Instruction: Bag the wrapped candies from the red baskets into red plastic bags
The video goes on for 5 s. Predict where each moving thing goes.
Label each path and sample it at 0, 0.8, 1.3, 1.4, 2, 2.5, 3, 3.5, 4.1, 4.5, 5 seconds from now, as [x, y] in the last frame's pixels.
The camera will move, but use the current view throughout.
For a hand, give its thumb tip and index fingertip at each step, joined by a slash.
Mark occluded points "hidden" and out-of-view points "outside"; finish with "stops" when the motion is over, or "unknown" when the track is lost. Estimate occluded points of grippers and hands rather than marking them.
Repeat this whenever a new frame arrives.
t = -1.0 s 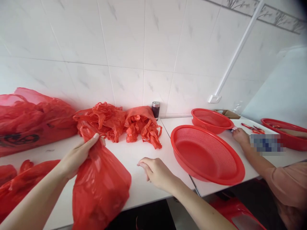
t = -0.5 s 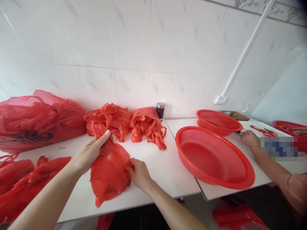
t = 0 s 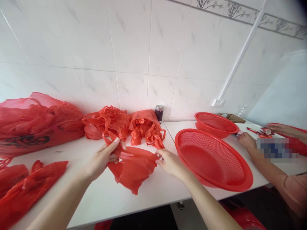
red plastic bag: [133, 166] [142, 182] [148, 182] [145, 180] [138, 179] [138, 179] [140, 178] [143, 176] [134, 177] [135, 174] [96, 169]
left hand: [120, 138]/[121, 150] [141, 165]/[148, 164] [138, 162]/[144, 160] [131, 166]/[135, 168] [124, 166]/[129, 168] [124, 170]/[127, 172] [131, 166]/[136, 164] [130, 165]/[133, 166] [112, 170]/[114, 177] [119, 163]/[117, 154] [97, 161]/[93, 163]
right hand: [156, 160]/[154, 157] [153, 149]/[145, 144] [158, 153]/[158, 161] [163, 153]/[163, 161] [147, 162]/[147, 167] [149, 165]/[153, 172] [144, 171]/[149, 166] [155, 168]/[153, 166] [154, 160]/[163, 167] [150, 153]/[156, 157] [155, 154]/[157, 155]

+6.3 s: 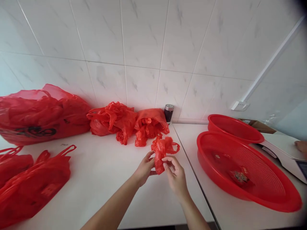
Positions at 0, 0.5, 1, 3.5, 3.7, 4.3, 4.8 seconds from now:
red plastic bag: [162, 152] [159, 164] [154, 178] hidden hidden [174, 197] [172, 188]
handful of wrapped candies: [240, 175] [240, 175] [240, 175] [238, 158] [240, 194] [168, 191] [169, 196]
left hand: [159, 155]/[159, 152] [120, 166]/[120, 167] [130, 174]/[128, 179] unknown
right hand: [166, 162]/[163, 160] [181, 165]/[182, 165] [187, 165]/[186, 167] [220, 149]/[218, 148] [206, 175]/[199, 166] [160, 172]/[160, 173] outside

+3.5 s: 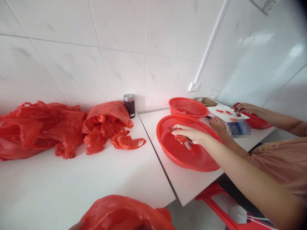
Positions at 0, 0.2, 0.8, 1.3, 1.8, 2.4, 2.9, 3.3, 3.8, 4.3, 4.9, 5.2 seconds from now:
red plastic bag: hidden hidden [127, 208] [118, 207] [119, 208] outside outside outside outside [45, 222] [70, 201] [87, 199]
handful of wrapped candies: [184, 141] [166, 197] [122, 199] [100, 219] [99, 216] hidden hidden hidden hidden hidden hidden hidden
right hand: [172, 134]/[172, 133] [143, 178]/[141, 167] [116, 179]/[118, 179] outside outside [153, 166]/[145, 143] [111, 141]/[110, 129] outside outside unknown

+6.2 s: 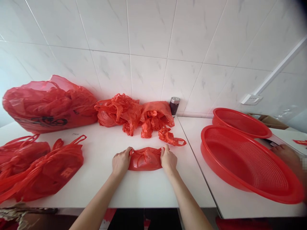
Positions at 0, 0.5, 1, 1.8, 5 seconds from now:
red plastic bag: [57, 168] [57, 168] [57, 168] [57, 168] outside
red plastic bag: [145, 159] [145, 157] [150, 161] outside hidden
left hand: [129, 153]/[132, 152] [125, 154]/[128, 157] [149, 158]/[150, 154] outside outside
right hand: [163, 149]/[164, 150] [169, 147]/[167, 148] [169, 148]/[168, 149] [155, 154]/[159, 151] [75, 198]/[76, 196]

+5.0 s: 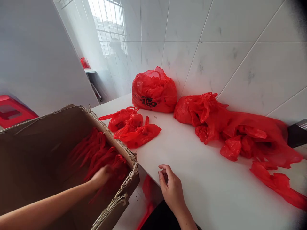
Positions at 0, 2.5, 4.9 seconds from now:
tied red bag of candies: [141, 135] [92, 140] hidden
left hand: [112, 165]/[112, 166] [101, 130]/[99, 131] [99, 117]/[96, 114]
right hand: [161, 173]/[158, 169] [128, 190]/[127, 169] [128, 187]/[128, 167]

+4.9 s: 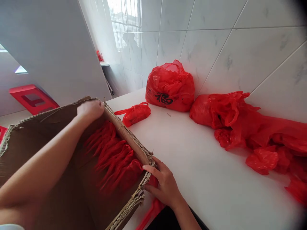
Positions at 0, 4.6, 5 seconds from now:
red plastic bag: [298, 190] outside outside
left hand: [114, 111]/[112, 108] [267, 185]/[252, 172] [234, 174]/[242, 175]
right hand: [143, 186]/[143, 166] outside outside

